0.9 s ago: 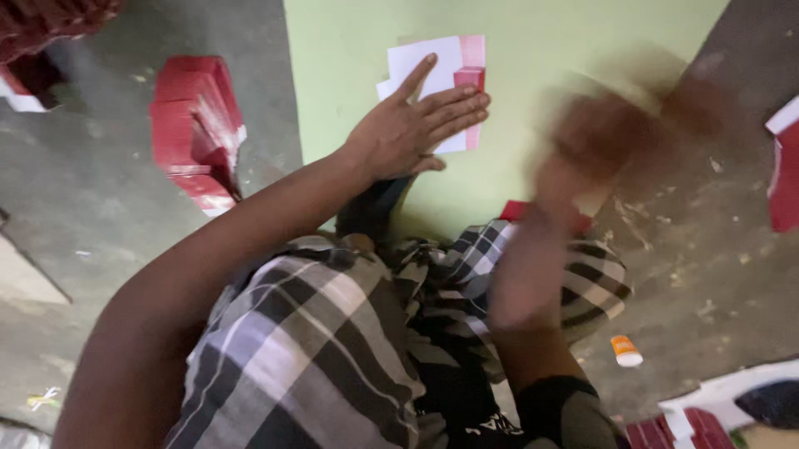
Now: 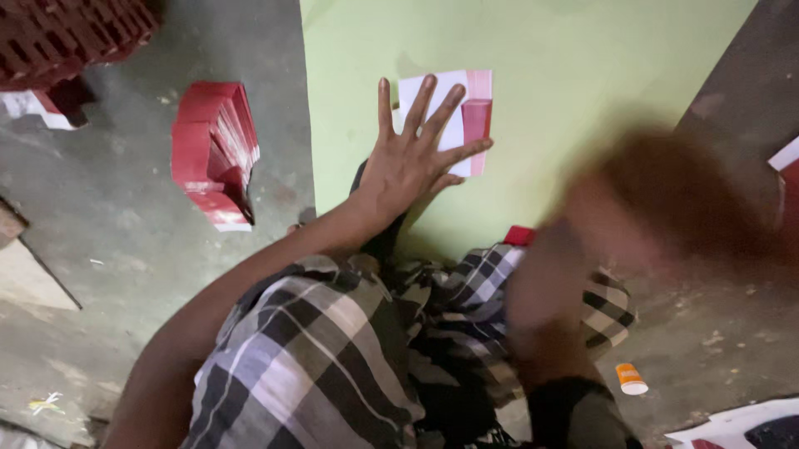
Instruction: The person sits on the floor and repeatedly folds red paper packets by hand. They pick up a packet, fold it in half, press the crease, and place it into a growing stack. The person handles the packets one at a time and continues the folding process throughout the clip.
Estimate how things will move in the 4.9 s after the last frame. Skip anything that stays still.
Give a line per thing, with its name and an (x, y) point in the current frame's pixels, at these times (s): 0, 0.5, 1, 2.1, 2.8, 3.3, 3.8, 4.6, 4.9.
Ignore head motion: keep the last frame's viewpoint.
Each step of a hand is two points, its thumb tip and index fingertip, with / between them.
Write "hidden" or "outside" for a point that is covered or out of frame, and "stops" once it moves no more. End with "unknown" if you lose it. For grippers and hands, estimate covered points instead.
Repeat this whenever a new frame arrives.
dark rectangular pressing block: hidden hidden hidden hidden hidden hidden hidden (548, 133) (505, 143)
left hand: (458, 184)/(492, 135) (463, 162)/(510, 111) (444, 164)/(456, 44) (446, 188)/(495, 117) (442, 196)/(493, 153) (458, 180)/(507, 114) (466, 178)/(512, 118) (463, 169)/(519, 93) (461, 171)/(512, 93)
right hand: (688, 115)/(633, 67) (504, 121)/(506, 126) (458, 130)/(468, 136) (610, 132)/(615, 76) (562, 96)/(553, 94) unknown

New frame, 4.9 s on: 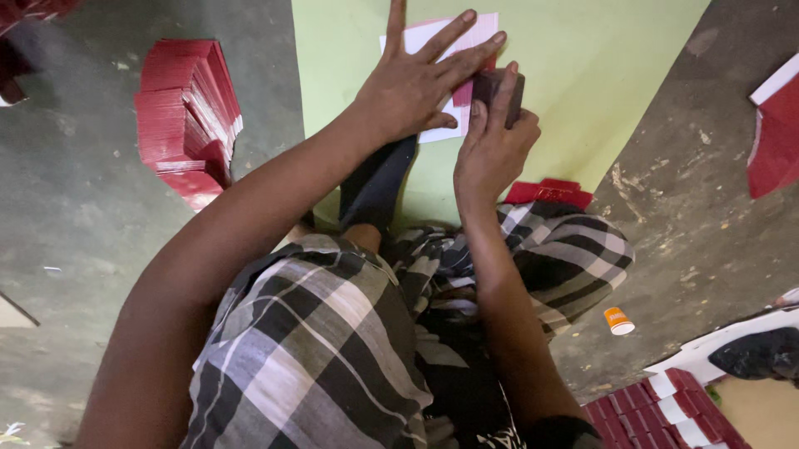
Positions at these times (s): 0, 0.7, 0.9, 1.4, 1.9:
dark rectangular pressing block: (497, 97) (491, 69) (495, 66) (487, 63) (486, 68)
left hand: (452, 131)/(505, 40) (431, 136)/(443, 81) (432, 140)/(447, 84) (430, 142)/(440, 95) (429, 139)/(441, 91)
right hand: (472, 108)/(507, 74) (491, 76)/(523, 37) (491, 72)/(528, 36) (485, 69)/(518, 30) (488, 77)/(516, 39)

